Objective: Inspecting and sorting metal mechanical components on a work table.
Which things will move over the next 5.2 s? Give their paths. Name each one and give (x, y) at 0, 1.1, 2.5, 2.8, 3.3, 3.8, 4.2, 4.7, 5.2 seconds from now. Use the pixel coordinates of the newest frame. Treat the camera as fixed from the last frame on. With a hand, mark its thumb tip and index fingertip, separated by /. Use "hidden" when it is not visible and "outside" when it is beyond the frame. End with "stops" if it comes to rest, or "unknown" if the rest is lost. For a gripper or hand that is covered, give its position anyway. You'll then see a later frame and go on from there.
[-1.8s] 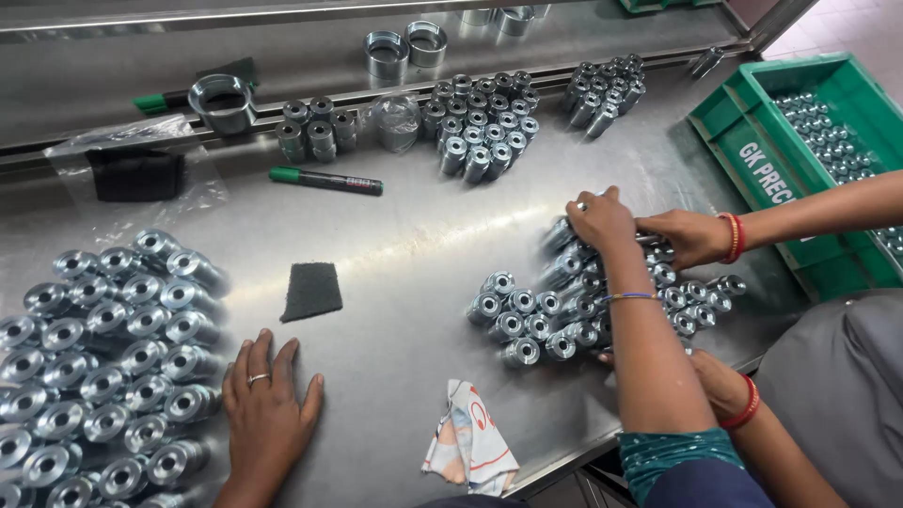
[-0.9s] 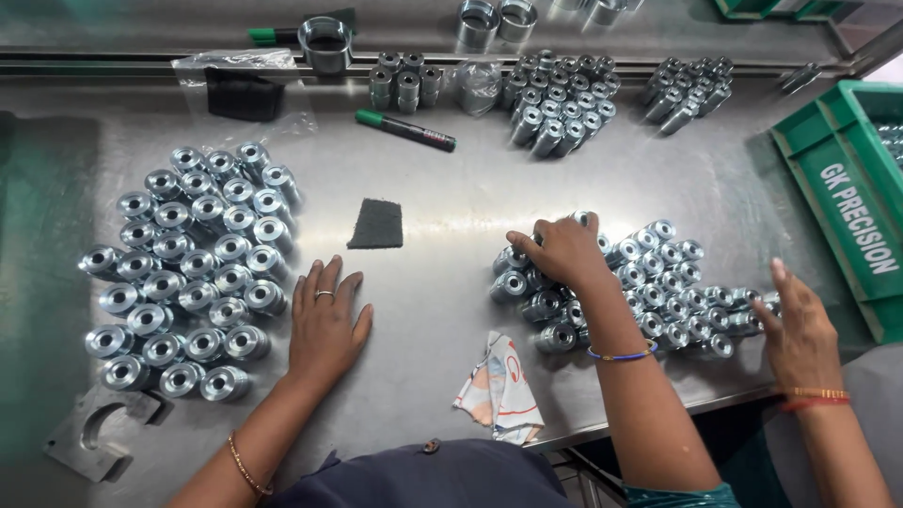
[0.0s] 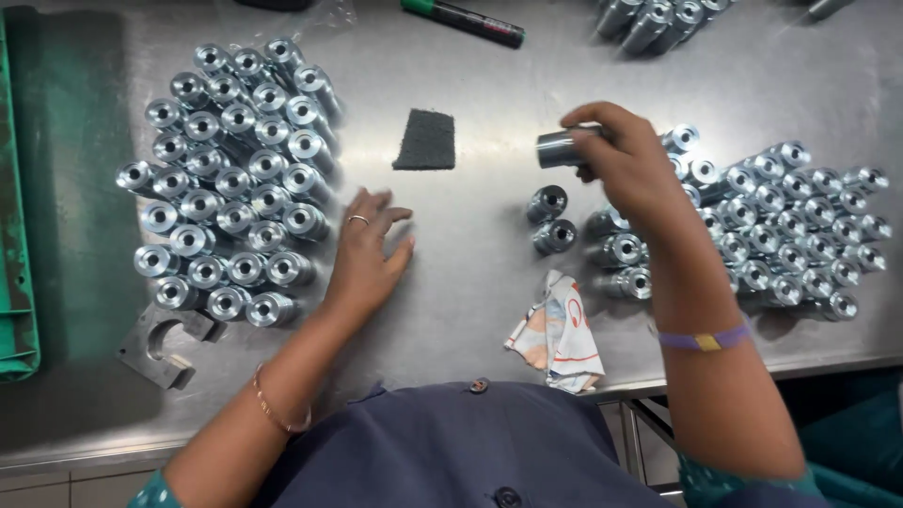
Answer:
steel cylindrical bushing: (567, 147) (484, 307) (347, 235) stops
steel cylindrical bushing: (547, 203) (547, 203) (498, 295) (460, 294) (431, 303) (328, 264) stops
steel cylindrical bushing: (555, 236) (555, 236) (555, 236) (555, 236) (555, 236) (491, 287) (494, 318) (473, 314) (422, 270)
left hand: (409, 242)/(407, 216) (503, 345)/(505, 291) (500, 296)/(512, 276) (490, 344)/(490, 284) (471, 334)/(478, 281) (407, 283)/(366, 227) (488, 308)/(499, 296) (478, 343)/(487, 285) (443, 288)/(453, 273)
right hand: (570, 144)/(562, 138) (549, 350)/(547, 291) (544, 251)/(497, 286) (512, 347)/(529, 277) (481, 331)/(506, 269) (513, 264)/(490, 267) (528, 270)/(475, 298) (495, 352)/(514, 297) (571, 235)/(599, 199)

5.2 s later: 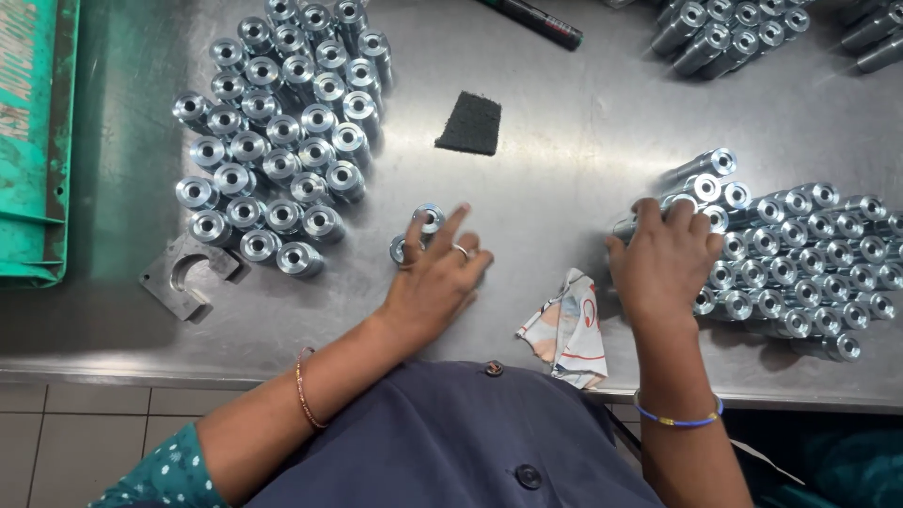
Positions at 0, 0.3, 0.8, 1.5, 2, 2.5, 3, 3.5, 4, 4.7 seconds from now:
steel cylindrical bushing: (476, 258) (452, 234) (459, 226) stops
steel cylindrical bushing: (630, 228) (624, 228) (526, 316) (546, 315) (492, 312) (447, 251) (434, 244) stops
steel cylindrical bushing: (646, 261) (646, 261) (646, 261) (646, 261) (646, 261) (575, 286) (547, 307) (547, 314) (439, 316) (435, 277)
steel cylindrical bushing: (654, 294) (654, 294) (654, 294) (654, 294) (654, 294) (654, 294) (654, 294) (654, 294) (654, 294) (559, 295)
left hand: (474, 276)/(488, 264) (464, 250)/(460, 211) (546, 310)/(541, 286) (528, 347)/(539, 290) (510, 344)/(521, 296) (462, 271)/(471, 230) (541, 329)/(552, 293) (527, 345)/(542, 289) (449, 339)/(458, 298) (516, 311)/(514, 259)
right hand: (612, 243)/(648, 210) (607, 243)/(629, 214) (543, 269)/(517, 310) (542, 350)/(573, 296) (592, 270)/(617, 229) (616, 262)/(570, 263) (592, 271)/(536, 285) (546, 352)/(579, 297) (611, 319)/(614, 262) (585, 243)/(533, 272)

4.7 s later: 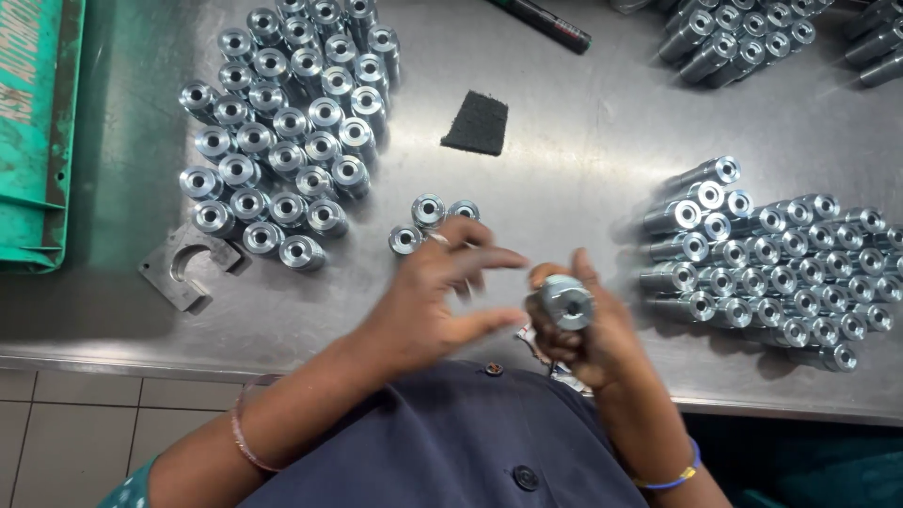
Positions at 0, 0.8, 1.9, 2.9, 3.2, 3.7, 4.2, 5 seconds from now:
steel cylindrical bushing: (434, 288) (419, 229) stops
steel cylindrical bushing: (564, 302) (525, 315) hidden (411, 262) stops
steel cylindrical bushing: (673, 217) (673, 217) (630, 246) (552, 315) (514, 305) hidden hidden (447, 248)
steel cylindrical bushing: (705, 175) (705, 175) (705, 175) (705, 175) (705, 175) (649, 179) (517, 290) (530, 303)
left hand: (520, 317)/(518, 264) (514, 345)/(522, 299) (475, 268)/(478, 207) (537, 352)/(551, 293) (525, 328)/(550, 269) (479, 288)/(494, 273) (558, 318)/(559, 264) (527, 338)/(539, 281)
right hand: (590, 248)/(537, 278) (531, 346)/(545, 293) (615, 269)/(632, 234) (553, 352)/(583, 302) (547, 334)/(575, 279) (650, 187)/(669, 161) (569, 260)/(542, 312) (543, 341)/(580, 281)

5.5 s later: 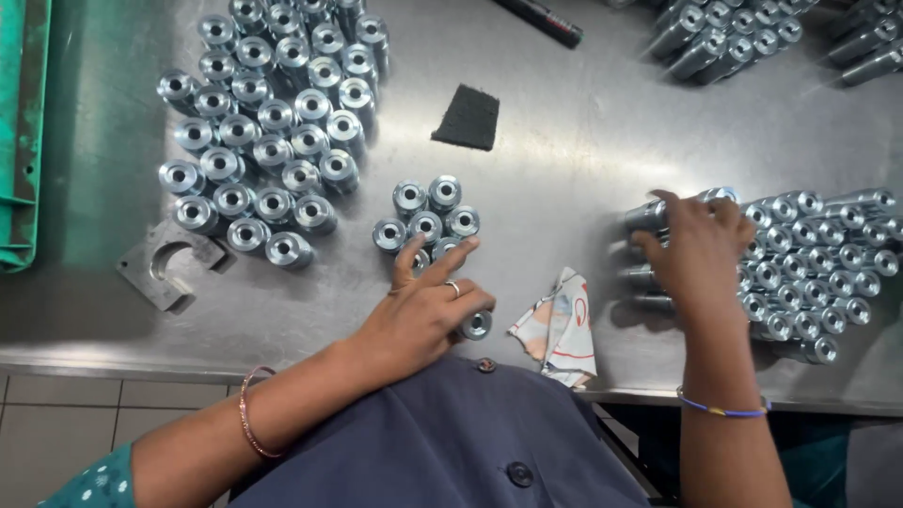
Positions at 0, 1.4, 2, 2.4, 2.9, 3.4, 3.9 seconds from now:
steel cylindrical bushing: (474, 323) hidden (455, 288) (455, 288) hidden hidden hidden
steel cylindrical bushing: (648, 216) (548, 317) (379, 287) (387, 262) stops
steel cylindrical bushing: (671, 252) (671, 252) (671, 252) (633, 256) (511, 317) (526, 286) (517, 287)
left hand: (453, 327)/(487, 307) (532, 346)/(546, 294) (406, 320)/(397, 266) (398, 282)/(384, 236) (540, 288)/(548, 274) (529, 336)/(539, 279) (498, 297)/(492, 282)
right hand: (640, 232)/(659, 192) (544, 347)/(569, 297) (656, 248)/(704, 228) (620, 264)/(640, 236) (562, 259)/(515, 305) (556, 327)/(563, 282) (507, 295)/(524, 267)

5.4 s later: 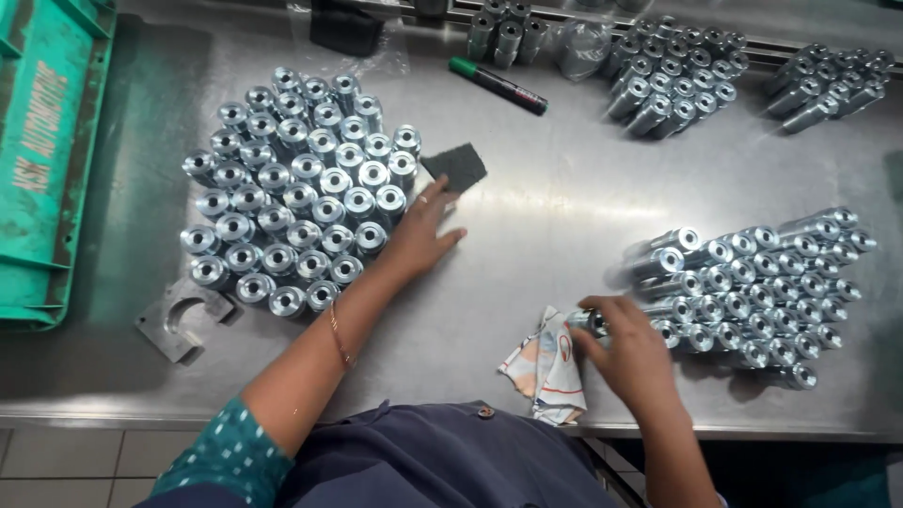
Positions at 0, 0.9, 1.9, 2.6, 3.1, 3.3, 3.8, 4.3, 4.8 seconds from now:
steel cylindrical bushing: (590, 322) (513, 319) (510, 327) (504, 346) (468, 312) (475, 281) (559, 51) (516, 64) (516, 64)
steel cylindrical bushing: (672, 243) (672, 243) (672, 243) (672, 243) (672, 243) (672, 243) (651, 237) (631, 232) (613, 227)
white cloth with red print: (547, 367) (547, 367) (547, 367) (547, 367) (547, 367) (472, 331) (482, 332) stops
left hand: (463, 227)/(453, 189) (505, 355)/(518, 308) (506, 355)/(520, 298) (528, 388)/(506, 328) (478, 323)/(460, 296) (457, 279)/(448, 261) (457, 280)/(453, 273) (451, 280)/(448, 281) (451, 293)/(450, 287)
right hand: (573, 331)/(589, 305) (555, 301)/(509, 314) (554, 312)/(498, 304) (536, 307)/(475, 340) (469, 326)/(466, 292) (459, 303)/(467, 273) (548, 57)/(561, 48) (600, 147)/(616, 117) (605, 231)/(631, 202)

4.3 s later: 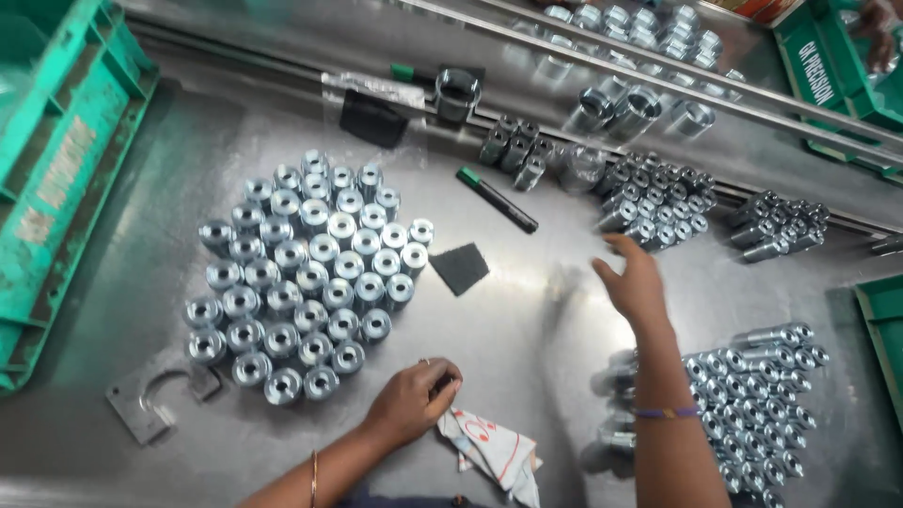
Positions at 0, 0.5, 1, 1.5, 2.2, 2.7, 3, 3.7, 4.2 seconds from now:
steel cylindrical bushing: (635, 358) (618, 351) (570, 398) (555, 462) (582, 466) (463, 383) (485, 365) stops
steel cylindrical bushing: hidden hidden (651, 404) (651, 404) (651, 404) (604, 399) (557, 437) (567, 465) (508, 438)
white cloth with red print: (491, 452) (499, 456) (513, 468) hidden hidden (570, 466) stops
left hand: (457, 383)/(453, 383) (457, 396)/(455, 389) (452, 407)/(456, 395) (540, 449)/(539, 446) (539, 497)/(553, 445) (456, 408)/(465, 373) (551, 444)/(553, 397) (553, 500)/(565, 442) (518, 470)/(521, 424)
right hand: (594, 261)/(608, 237) (601, 343)/(625, 319) (540, 403)/(550, 377) (555, 423)/(510, 452) (575, 491)/(569, 432) (596, 407)/(607, 380) (585, 417)/(543, 432) (568, 504)/(574, 446) (551, 456)/(580, 414)

